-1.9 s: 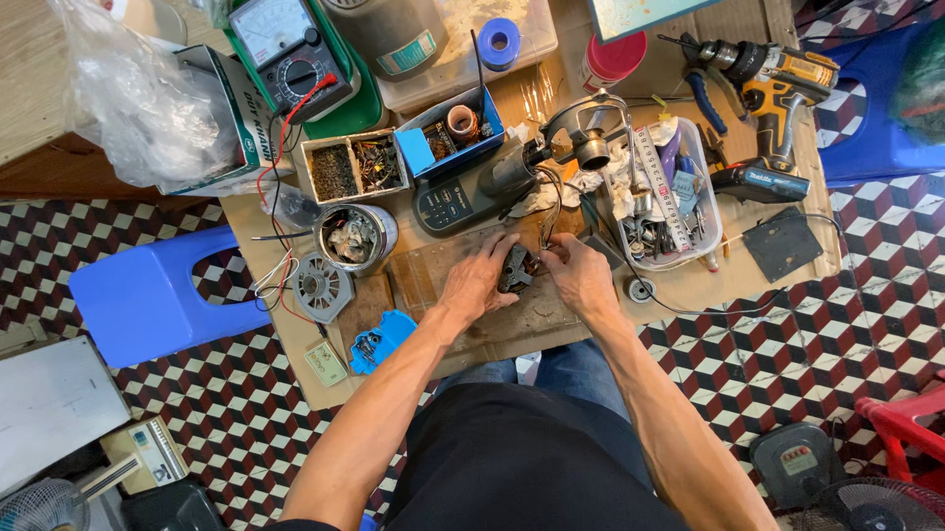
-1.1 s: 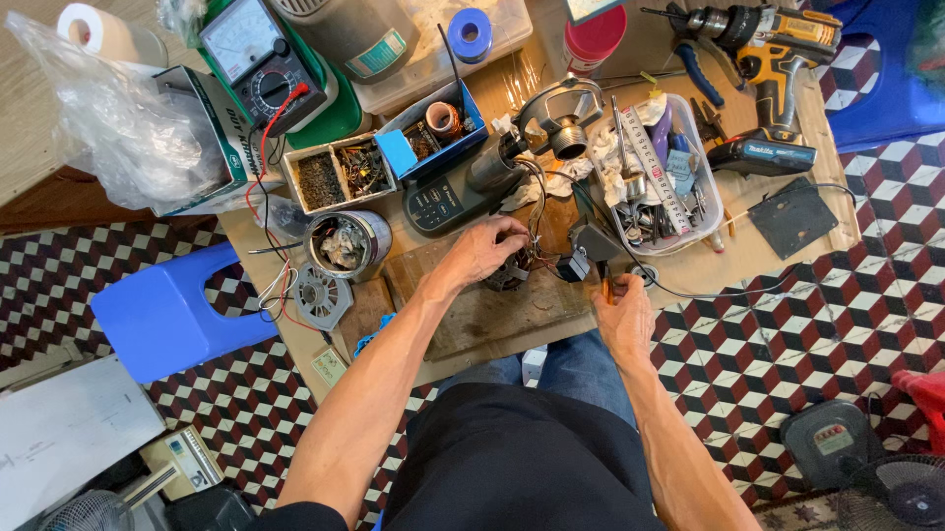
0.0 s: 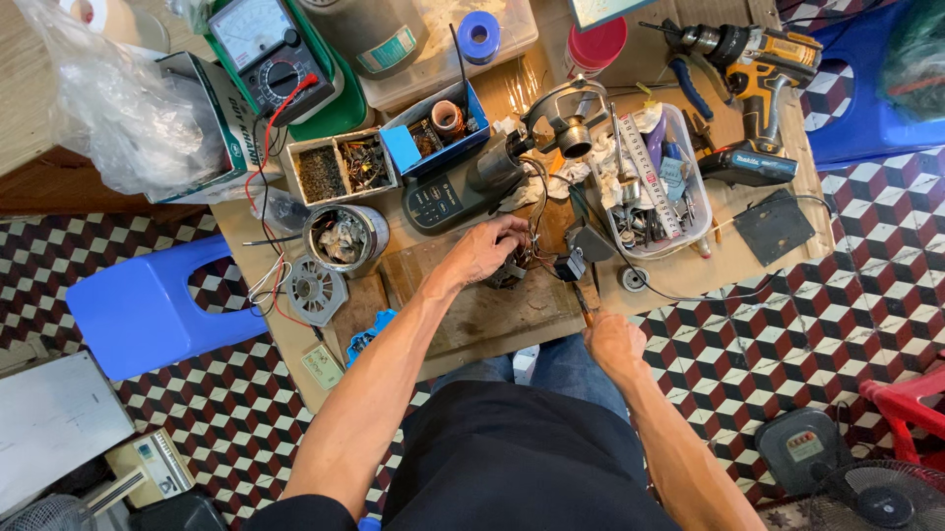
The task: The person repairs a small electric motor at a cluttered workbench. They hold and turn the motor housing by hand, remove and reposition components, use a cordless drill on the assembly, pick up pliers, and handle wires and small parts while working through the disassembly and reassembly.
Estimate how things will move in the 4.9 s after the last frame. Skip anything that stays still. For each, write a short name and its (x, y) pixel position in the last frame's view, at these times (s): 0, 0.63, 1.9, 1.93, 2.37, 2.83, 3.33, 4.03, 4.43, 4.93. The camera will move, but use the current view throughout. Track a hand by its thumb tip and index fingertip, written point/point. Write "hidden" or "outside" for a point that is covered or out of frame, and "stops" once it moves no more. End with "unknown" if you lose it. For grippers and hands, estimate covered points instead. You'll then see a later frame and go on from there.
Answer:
orange-handled cutting pliers: (585, 308) (559, 264) (554, 255) (554, 255) (551, 252) (553, 245) (553, 247) (551, 249) (595, 282) (580, 298)
left hand: (516, 240)/(526, 228) (528, 260)/(530, 246) (532, 267)/(530, 255) (532, 267)/(530, 255) (533, 265)/(531, 252) (532, 260)/(531, 251) (532, 258)/(533, 249) (530, 259)/(533, 249) (522, 253)/(528, 241) (519, 256)/(526, 256)
right hand: (581, 327)/(599, 326) (563, 294)/(560, 302) (562, 291)/(562, 312) (562, 290)/(562, 312) (563, 289)/(566, 311) (562, 279)/(576, 308) (559, 278)/(575, 292) (559, 281)/(570, 292) (603, 313)/(611, 331) (575, 323)/(590, 296)

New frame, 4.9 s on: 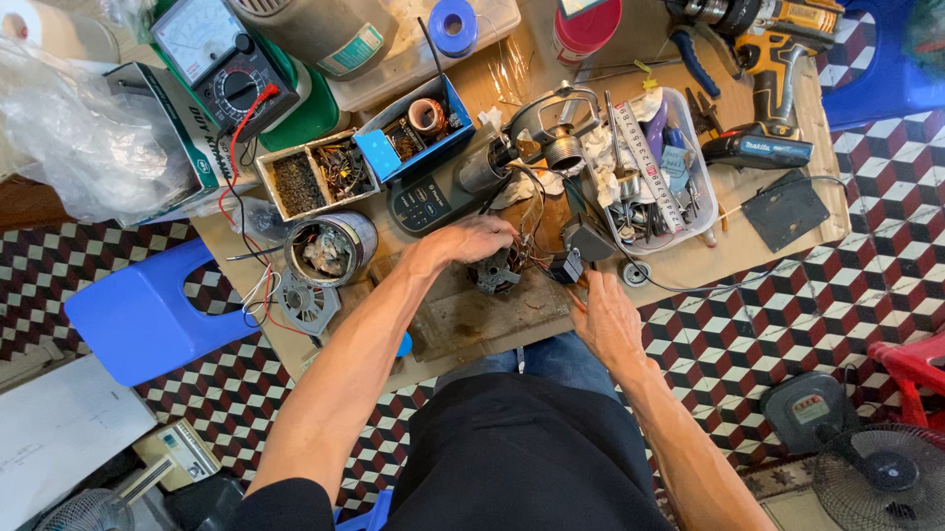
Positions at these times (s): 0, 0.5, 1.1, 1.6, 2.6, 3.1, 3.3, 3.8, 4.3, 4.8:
small electric motor: (496, 270) (497, 263) (509, 260) (509, 258) (510, 261) (504, 261) (505, 261) (517, 259) (520, 268) (504, 295)
left hand: (514, 240)/(522, 238) (475, 296)/(504, 228) (504, 292)/(495, 228) (504, 286)/(496, 222) (501, 298)/(508, 228) (483, 294)/(502, 227) (491, 295)/(499, 229) (508, 295)/(488, 235) (521, 224)/(519, 233) (517, 243)/(499, 251)
right hand: (575, 307)/(590, 279) (550, 283)/(565, 264) (525, 228)/(529, 215) (558, 219)/(562, 212) (553, 294)/(559, 277) (521, 285)/(524, 258) (528, 277)/(531, 256) (536, 280)/(539, 247) (830, 169)/(836, 153) (731, 80)/(744, 71)

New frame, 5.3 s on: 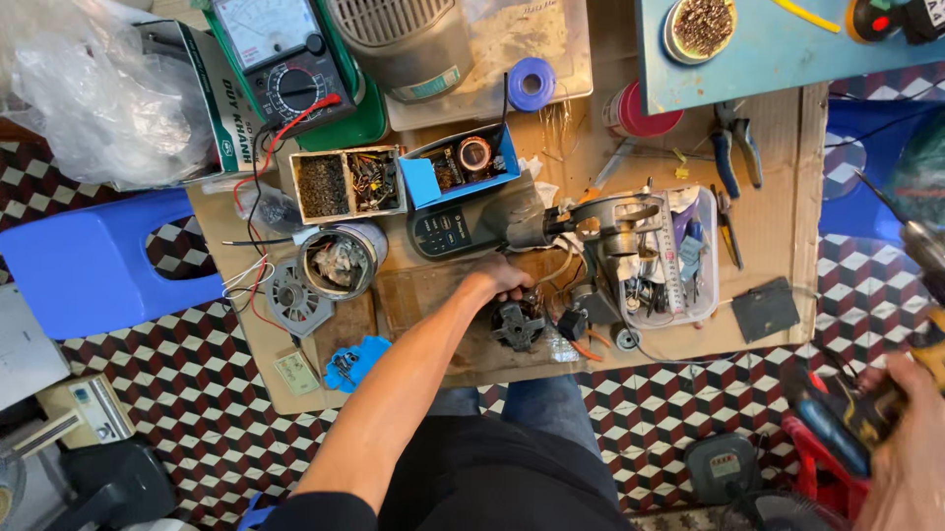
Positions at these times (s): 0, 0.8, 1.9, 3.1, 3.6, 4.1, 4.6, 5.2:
small electric motor: (517, 322) (541, 329) (540, 328) (542, 331) (540, 329) (529, 320) hidden hidden
yellow and black cordless drill: (908, 369) (637, 442) (606, 408) (599, 400) (585, 403) (581, 386) (550, 367) (487, 328)
left hand: (538, 282)/(526, 288) (562, 286)/(552, 291) (563, 289)/(550, 295) (555, 287)/(554, 292) (559, 286)/(546, 292) (548, 281)/(530, 296) (462, 277)/(463, 273) (702, 250)/(720, 235)
right hand: (878, 353)/(880, 354) (591, 439)/(604, 425) (575, 424)/(592, 405) (564, 419)/(576, 409) (561, 422)/(594, 391) (566, 411)/(618, 355) (543, 398)/(588, 346) (499, 363)/(526, 322)

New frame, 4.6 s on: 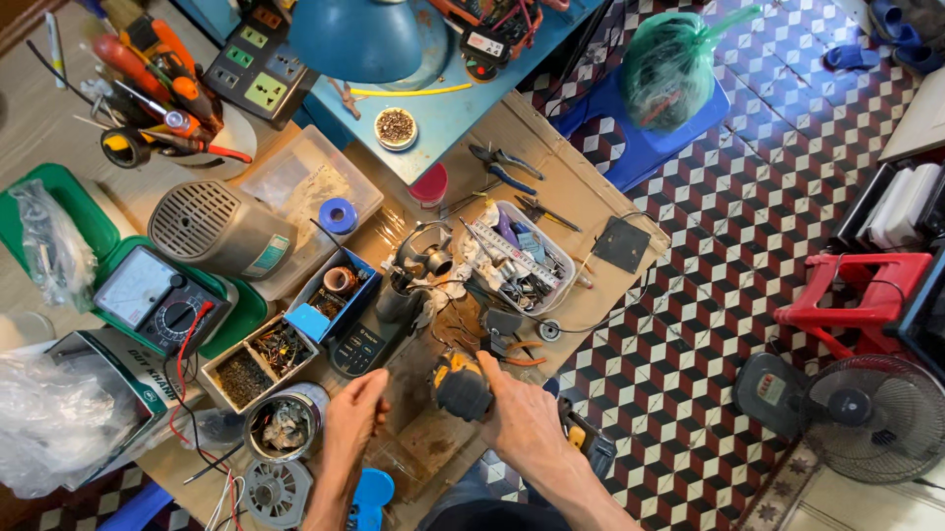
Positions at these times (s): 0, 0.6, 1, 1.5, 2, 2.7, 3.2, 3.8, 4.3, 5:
yellow and black cordless drill: (464, 386) (406, 395) (395, 413) (511, 452) (405, 422) (441, 360) (441, 306) (487, 324) (524, 347) (550, 367)
long-nose pliers with amber handles: hidden (555, 253) (555, 253) (525, 233) (558, 262) (648, 148) (268, 492) (387, 369) (421, 363) (441, 354)
left hand: (381, 376)/(386, 375) (515, 241)/(522, 225) (493, 257)/(500, 244) (530, 293)/(533, 284) (522, 260)/(519, 261) (463, 203)/(478, 181) (309, 434)/(329, 393) (410, 369)/(396, 365) (428, 381)/(430, 378) (453, 367)/(455, 369)
right hand: (481, 415)/(483, 353) (444, 418)/(440, 371) (430, 422)/(428, 377) (427, 426)/(426, 380) (440, 430)/(436, 385) (470, 378)/(456, 325) (439, 346)/(450, 313) (476, 361)/(495, 342) (503, 384)/(519, 355) (524, 402)/(535, 380)

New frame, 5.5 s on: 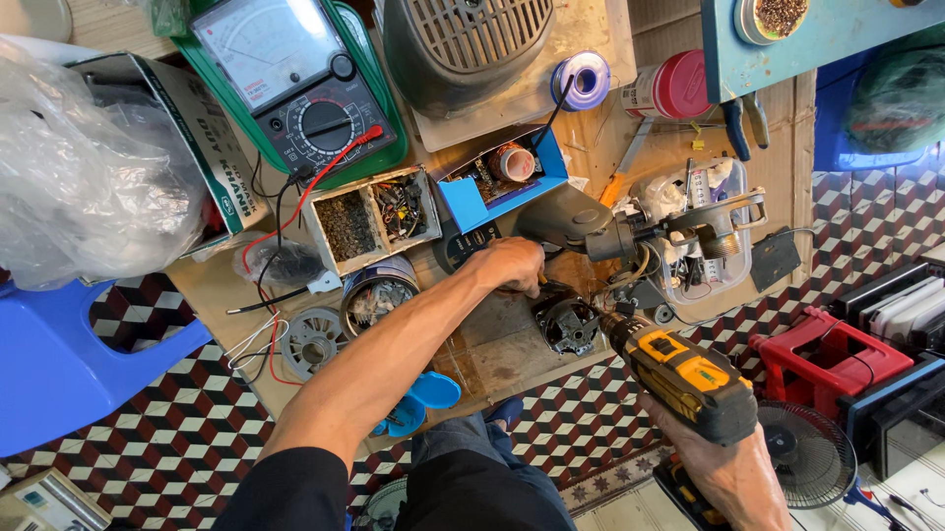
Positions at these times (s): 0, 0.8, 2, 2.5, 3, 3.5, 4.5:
long-nose pliers with amber handles: (545, 285) (543, 287) (544, 291) (512, 296) (541, 293) (540, 293) (535, 283)
left hand: (532, 298)/(535, 278) (520, 299)/(515, 294) (535, 305)/(522, 297) (537, 314)/(519, 300) (530, 312)/(533, 284) (528, 311)/(529, 286) (519, 296)/(499, 284)
right hand: (641, 399)/(655, 382) (643, 396)/(653, 374) (660, 409)/(671, 385) (662, 415)/(669, 384) (661, 416)/(663, 391) (658, 411)/(671, 380) (647, 410)/(660, 384)

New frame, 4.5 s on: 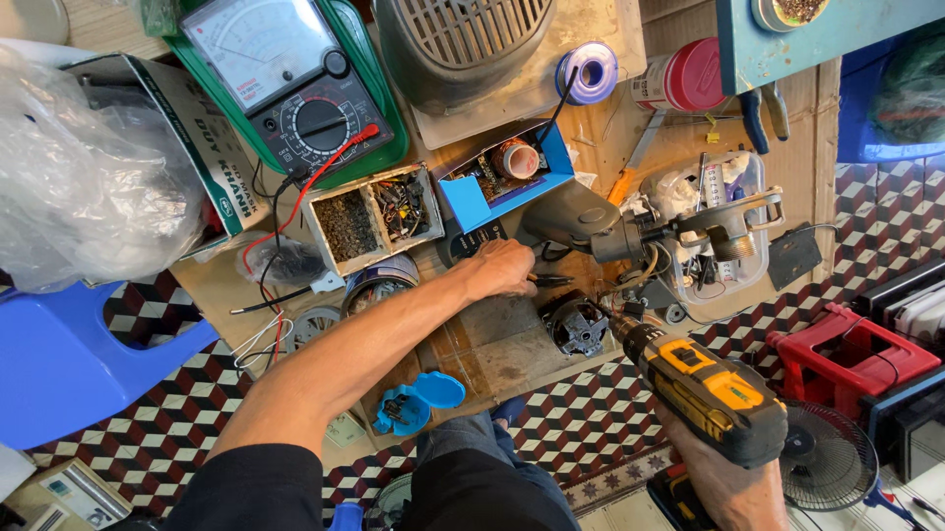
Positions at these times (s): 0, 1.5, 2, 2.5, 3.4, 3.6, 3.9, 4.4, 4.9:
small electric motor: (577, 326) (555, 319) (544, 321) (557, 321) (551, 328) (551, 328) (551, 328) (551, 328) (574, 313)
yellow and black cordless drill: (712, 395) outside outside (832, 105) (884, 157) stops
long-nose pliers with amber handles: (543, 280) hidden hidden (481, 347) stops
left hand: (528, 292)/(507, 280) (520, 268)/(513, 262) (496, 286)/(492, 270) (495, 265)/(484, 262) (514, 233)/(495, 230) (519, 234)/(496, 226) (514, 244)/(501, 237) (354, 357)/(353, 360) (558, 310)/(531, 247)
right hand: (659, 412)/(672, 384) (832, 260)/(827, 243) (786, 100)/(768, 87) (726, 123)/(735, 114) (696, 267)/(715, 240) (694, 275)/(714, 247) (681, 261)/(700, 230) (649, 280)/(667, 240) (586, 318)/(604, 281)

